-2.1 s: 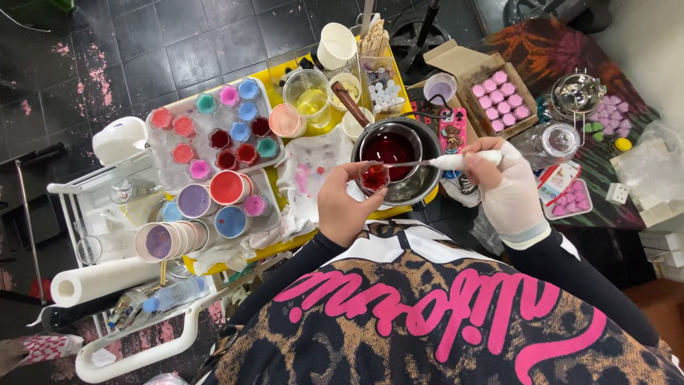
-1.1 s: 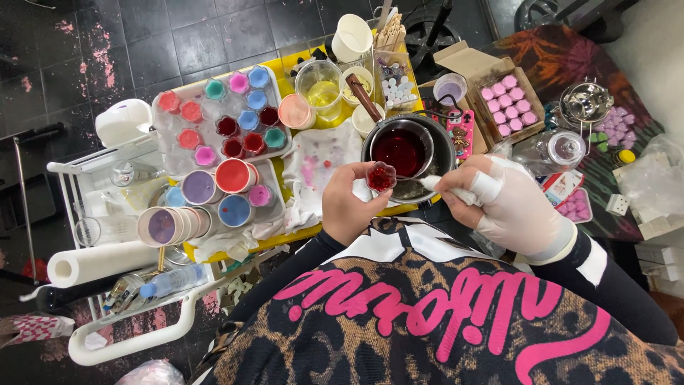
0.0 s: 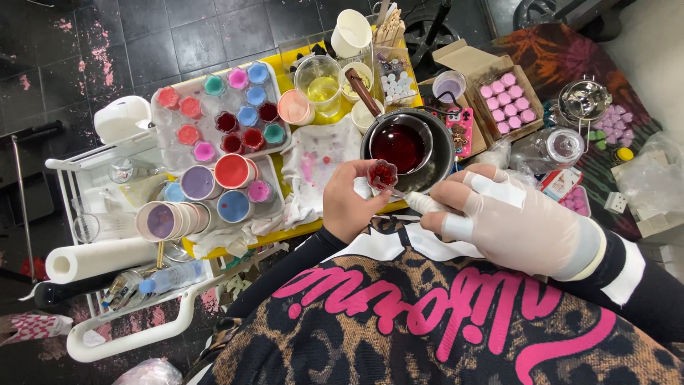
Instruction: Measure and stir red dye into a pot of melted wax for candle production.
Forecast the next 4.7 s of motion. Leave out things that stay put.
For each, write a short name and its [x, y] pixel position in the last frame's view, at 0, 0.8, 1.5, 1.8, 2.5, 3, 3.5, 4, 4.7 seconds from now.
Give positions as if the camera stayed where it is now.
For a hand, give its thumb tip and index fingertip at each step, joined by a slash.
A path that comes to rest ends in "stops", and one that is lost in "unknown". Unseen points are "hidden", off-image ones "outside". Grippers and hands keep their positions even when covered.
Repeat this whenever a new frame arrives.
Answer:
small clear flower-shaped mold with red wax: [383, 175] [382, 177] [381, 177] [382, 177] [380, 173] [373, 173] [367, 172] [368, 172] [378, 161]
long metal spoon with white handle: [415, 200] [414, 202] [413, 187] [421, 187] [426, 191] [466, 147] [432, 142] [431, 140] [441, 145]
left hand: [386, 192]/[372, 166] [385, 193]/[373, 167] [385, 190]/[372, 165] [386, 190]/[374, 165] [386, 189]/[371, 163] [378, 187]/[363, 162] [374, 185]/[358, 161] [375, 184]/[359, 160] [384, 175]/[369, 150]
right hand: [458, 237]/[429, 222] [471, 235]/[427, 222] [468, 202]/[432, 203] [488, 201]/[438, 202] [483, 224]/[440, 215] [493, 168]/[500, 150] [454, 139]/[454, 134] [458, 129]/[457, 130] [482, 134]/[481, 133]

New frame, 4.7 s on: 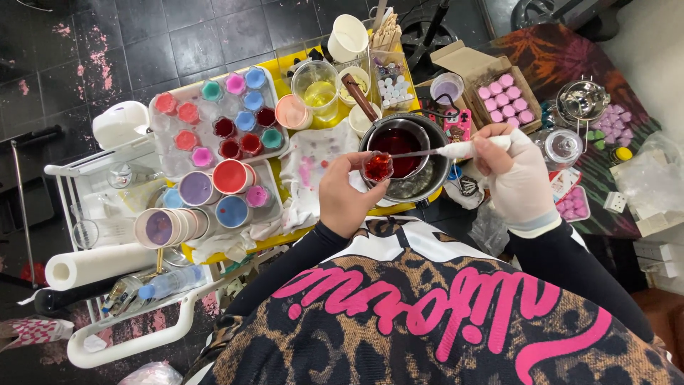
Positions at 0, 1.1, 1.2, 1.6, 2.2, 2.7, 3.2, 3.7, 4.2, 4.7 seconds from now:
long metal spoon with white handle: [441, 151] [431, 148] [430, 148] [447, 140] [448, 155] [432, 148] [446, 142] [437, 169] [435, 147] [437, 142]
right hand: [483, 140]/[481, 139] [452, 142]/[450, 140] [456, 139]/[454, 139] [488, 133]/[487, 131] [485, 158]/[488, 151] [453, 142]/[451, 141] [484, 136]/[483, 136] [463, 179]/[466, 173] [459, 147]/[460, 143] [472, 137]/[470, 136]

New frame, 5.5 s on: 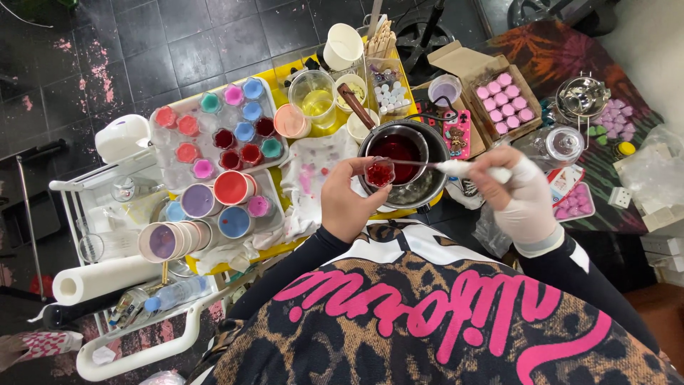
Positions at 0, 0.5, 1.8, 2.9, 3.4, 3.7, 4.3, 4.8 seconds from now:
long metal spoon with white handle: [440, 166] [428, 153] [444, 158] [451, 150] [450, 164] [446, 146] [434, 145] [445, 150]
right hand: [475, 177]/[479, 170] [448, 150]/[447, 146] [482, 165]/[485, 159] [493, 142]/[495, 141] [485, 176]/[489, 170] [472, 148]/[475, 142] [466, 132]/[465, 132] [481, 137]/[478, 135]

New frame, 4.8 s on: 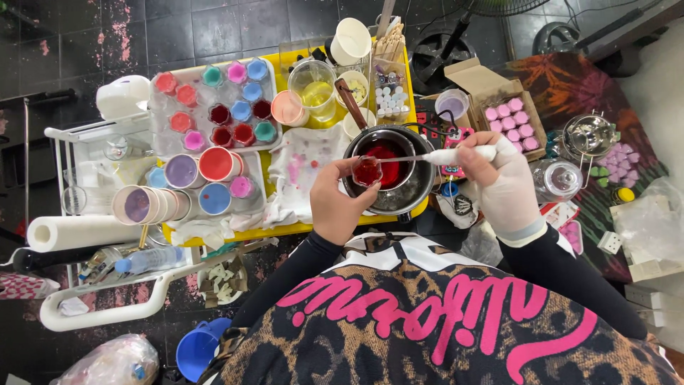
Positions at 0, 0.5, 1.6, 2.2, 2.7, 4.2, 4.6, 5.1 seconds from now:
long metal spoon with white handle: [427, 157] [440, 151] [434, 146] [436, 163] [418, 157] [415, 156] [424, 150] [420, 168]
right hand: [465, 150]/[463, 148] [473, 160]/[479, 155] [474, 142]/[475, 142] [469, 176]/[474, 170] [438, 152]/[439, 150] [436, 151]/[436, 147] [460, 140]/[460, 139] [454, 174]/[457, 167]

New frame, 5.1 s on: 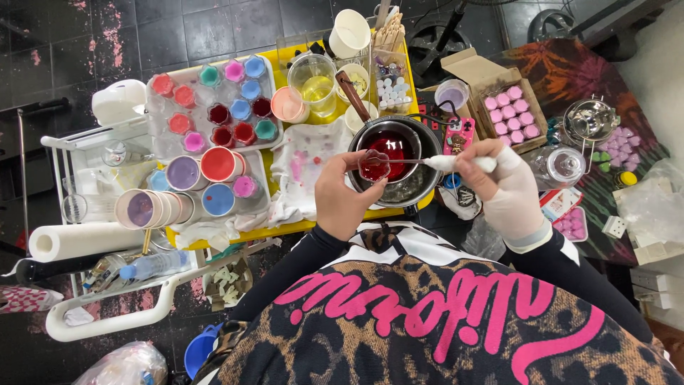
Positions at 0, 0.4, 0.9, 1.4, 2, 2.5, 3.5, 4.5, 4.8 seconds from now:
small clear flower-shaped mold with red wax: [374, 166] [369, 169] [360, 171] [370, 168] [368, 170] [362, 176] [377, 166] [366, 172] [372, 165]
long metal spoon with white handle: [430, 161] [440, 142] [423, 145] [439, 147] [443, 145] [422, 148] [445, 158] [436, 141] [435, 153]
left hand: [381, 181]/[362, 153] [376, 183]/[357, 158] [368, 185]/[348, 160] [377, 184]/[359, 157] [376, 185]/[358, 160] [370, 191]/[351, 165] [384, 180]/[366, 156] [373, 186]/[355, 160] [379, 180]/[360, 152]
right hand: [465, 166]/[467, 159] [467, 146]/[471, 139] [453, 134]/[451, 134] [483, 137]/[482, 136] [476, 151]/[480, 146] [448, 140]/[448, 139] [482, 168]/[487, 162] [473, 133]/[473, 133] [479, 144]/[477, 144]

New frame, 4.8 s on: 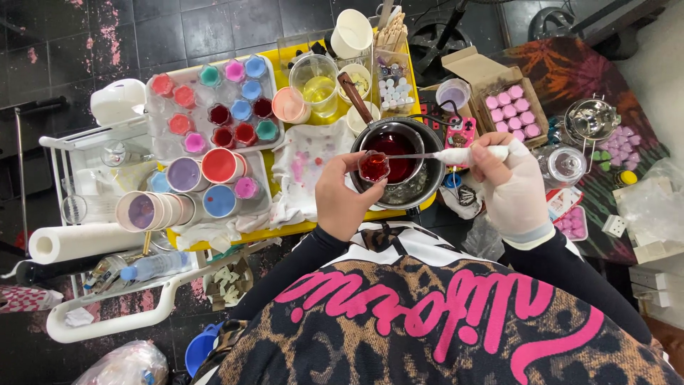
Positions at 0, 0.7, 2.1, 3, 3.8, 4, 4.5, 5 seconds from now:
right hand: [481, 147]/[478, 146] [448, 146]/[450, 143] [481, 163]/[484, 160] [469, 136]/[469, 136] [483, 162]/[486, 156] [456, 146]/[459, 139] [463, 139]/[464, 138] [483, 153]/[484, 150]

